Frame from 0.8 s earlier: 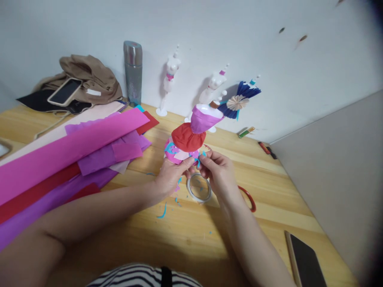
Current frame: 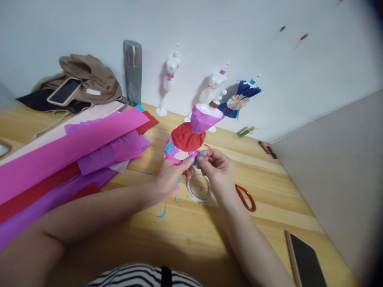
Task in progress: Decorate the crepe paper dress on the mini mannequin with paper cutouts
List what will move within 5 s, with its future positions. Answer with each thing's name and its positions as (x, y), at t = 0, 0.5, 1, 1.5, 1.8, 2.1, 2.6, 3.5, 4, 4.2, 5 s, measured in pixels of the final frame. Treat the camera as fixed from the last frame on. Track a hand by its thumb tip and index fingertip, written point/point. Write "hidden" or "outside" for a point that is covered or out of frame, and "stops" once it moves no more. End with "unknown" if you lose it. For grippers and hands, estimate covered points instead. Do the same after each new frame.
small blue paper cutout: (199, 158) (199, 156) (198, 155) (197, 156) (197, 157) (198, 156) (198, 154) (200, 160) (205, 171) (207, 173) (217, 187)
left hand: (199, 157)/(191, 157) (197, 155)/(191, 157) (197, 155)/(191, 157) (197, 155)/(191, 158) (196, 154)/(192, 157) (196, 154)/(192, 158) (197, 154)/(192, 158) (198, 171)/(196, 172) (213, 181)/(205, 182) (220, 183)/(205, 181) (217, 187)/(215, 193)
right hand: (193, 153)/(199, 160) (195, 154)/(200, 156) (196, 154)/(201, 156) (193, 157)/(199, 160) (194, 157)/(199, 162) (196, 156)/(202, 161) (194, 156)/(199, 156) (197, 162)/(201, 163) (207, 172)/(210, 173) (209, 173)/(212, 176) (220, 180)/(217, 180)

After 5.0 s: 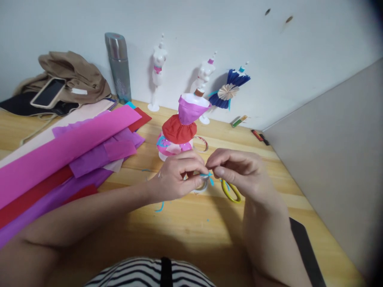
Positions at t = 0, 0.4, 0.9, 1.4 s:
small blue paper cutout: (208, 176) (206, 171) (206, 173) (198, 157)
left hand: (209, 177)/(207, 183) (209, 176)/(199, 183) (209, 181)/(198, 183) (209, 162)/(197, 168)
right hand: (210, 169)/(208, 170) (206, 169)/(205, 175) (208, 171)/(213, 178) (204, 167)/(218, 176)

